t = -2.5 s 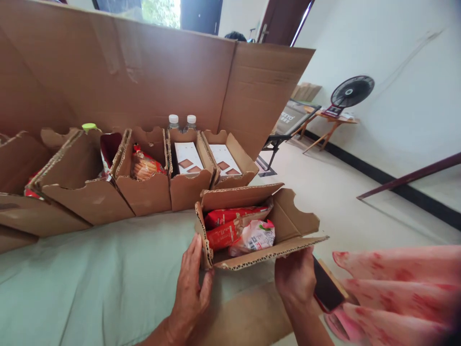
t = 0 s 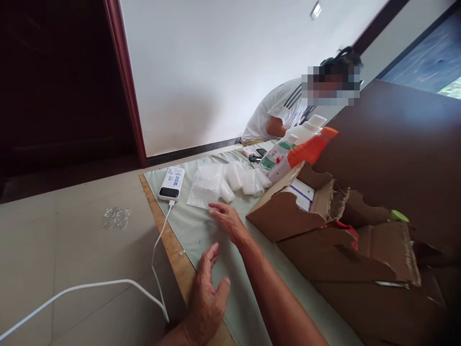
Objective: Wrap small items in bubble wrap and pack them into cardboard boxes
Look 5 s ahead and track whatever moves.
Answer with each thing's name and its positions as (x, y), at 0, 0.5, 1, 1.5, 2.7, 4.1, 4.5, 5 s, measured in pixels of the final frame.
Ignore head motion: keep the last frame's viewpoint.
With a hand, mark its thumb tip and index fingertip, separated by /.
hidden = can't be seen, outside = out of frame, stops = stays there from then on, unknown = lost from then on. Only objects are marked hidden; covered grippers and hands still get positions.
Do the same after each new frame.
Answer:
bubble wrap sheet: (205, 185) (239, 306) outside outside outside outside outside outside
left hand: (225, 277)/(217, 247) (215, 255)/(229, 249) outside/(328, 312) outside outside outside outside outside
right hand: (211, 208)/(209, 206) outside unknown

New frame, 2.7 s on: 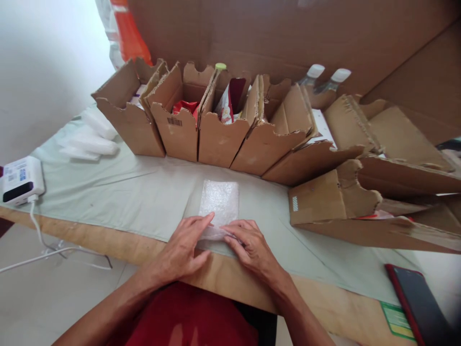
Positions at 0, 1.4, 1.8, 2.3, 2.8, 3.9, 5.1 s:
cardboard box with red and pink snack packets: (371, 207) (371, 207) (371, 207) (371, 207) (371, 207) (412, 236) (456, 230)
bubble wrap sheet: (218, 210) (217, 209) (221, 204) (210, 225) (297, 268) (373, 221) (391, 223)
left hand: (203, 246)/(213, 216) (207, 218)/(216, 206) (209, 207)/(217, 197) (214, 225)/(216, 215) (296, 266)/(283, 229) (380, 251)/(418, 260) (342, 240)/(358, 199)
right hand: (226, 235)/(217, 231) (232, 226)/(224, 217) (232, 218)/(224, 203) (227, 243)/(220, 231) (337, 297)/(304, 266) (386, 224)/(367, 223) outside

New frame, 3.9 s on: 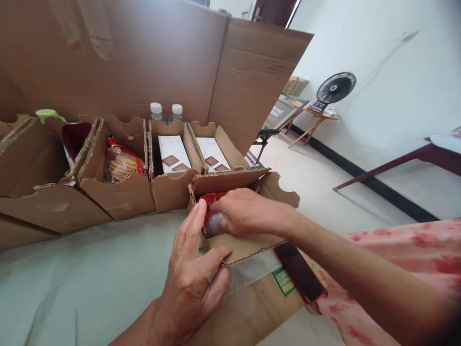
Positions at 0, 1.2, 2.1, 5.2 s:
cardboard box with red and pink snack packets: (241, 219) (242, 212) (37, 266) hidden
left hand: (214, 255)/(231, 251) (200, 255)/(183, 219) unknown
right hand: (224, 220)/(219, 222) (291, 223)/(294, 205) (168, 268)/(177, 243) unknown

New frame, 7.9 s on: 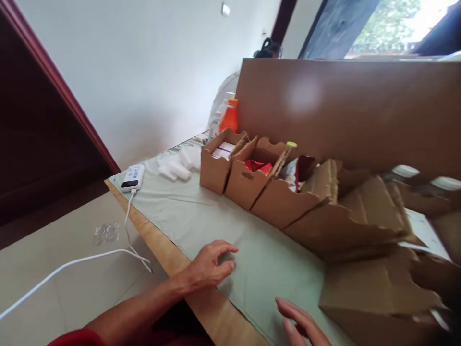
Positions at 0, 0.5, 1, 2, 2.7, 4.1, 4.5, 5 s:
long bubble wrap strip: (177, 170) (177, 170) (186, 174) (252, 239) (280, 312) (283, 326) (282, 344) (280, 304)
left hand: (232, 266)/(241, 254) (195, 242)/(204, 236) (183, 223)/(186, 211) (254, 250)/(257, 211) (225, 243)/(230, 230) (226, 259)/(225, 256) (281, 246)/(293, 239) outside/(264, 336)

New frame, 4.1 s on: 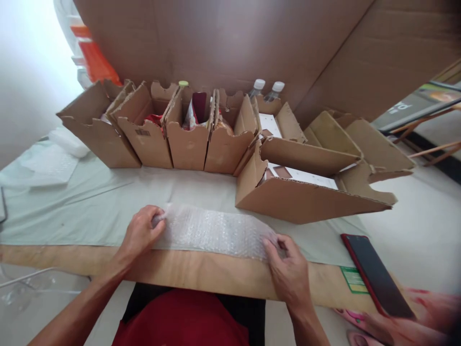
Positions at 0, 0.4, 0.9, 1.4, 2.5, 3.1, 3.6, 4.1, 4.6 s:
long bubble wrap strip: (215, 232) (213, 244) (206, 221) (205, 217) (202, 204) (202, 210) (206, 208) (220, 239) (313, 238)
left hand: (161, 218)/(162, 216) (199, 180)/(207, 169) (188, 275)/(199, 249) (192, 253)/(196, 232) (193, 221)/(196, 208) (193, 227)/(198, 211) (189, 218)/(185, 205) (215, 237)/(209, 218) (262, 226)/(261, 198)
right hand: (266, 238)/(268, 236) (227, 295)/(232, 263) (231, 267)/(220, 250) (223, 258)/(211, 254) (217, 229)/(210, 219) (213, 227)/(208, 214) (216, 218)/(211, 206) (235, 247)/(230, 224) (344, 246)/(335, 220)

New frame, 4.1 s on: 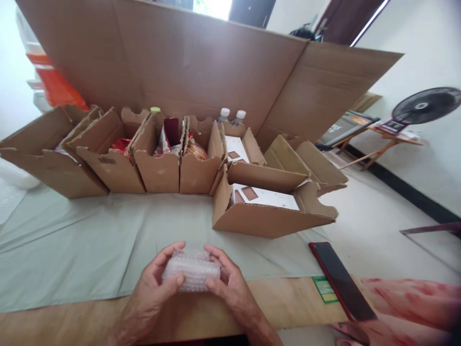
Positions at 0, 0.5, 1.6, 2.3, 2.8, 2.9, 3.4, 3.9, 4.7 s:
cardboard box with a white carton: (268, 204) (268, 204) (274, 206) (264, 206) (265, 205) (265, 205) (268, 203) (270, 206) (218, 239)
long bubble wrap strip: (192, 270) (273, 261) (289, 183) (241, 186) (238, 197) (237, 197) (239, 194) stops
left hand: (185, 270)/(182, 246) (227, 256)/(226, 224) (235, 219)/(241, 200) (236, 217)/(234, 191) (237, 218)/(231, 190) (237, 218)/(231, 190) (237, 223)/(222, 185) (240, 230)/(231, 194) (173, 284)/(166, 242)
right hand: (206, 280)/(203, 250) (298, 267)/(291, 238) (300, 179)/(295, 173) (231, 176)/(234, 181) (234, 183)/(233, 187) (233, 185)/(232, 189) (273, 182)/(264, 182) (301, 229)/(298, 223) (260, 277)/(260, 266)

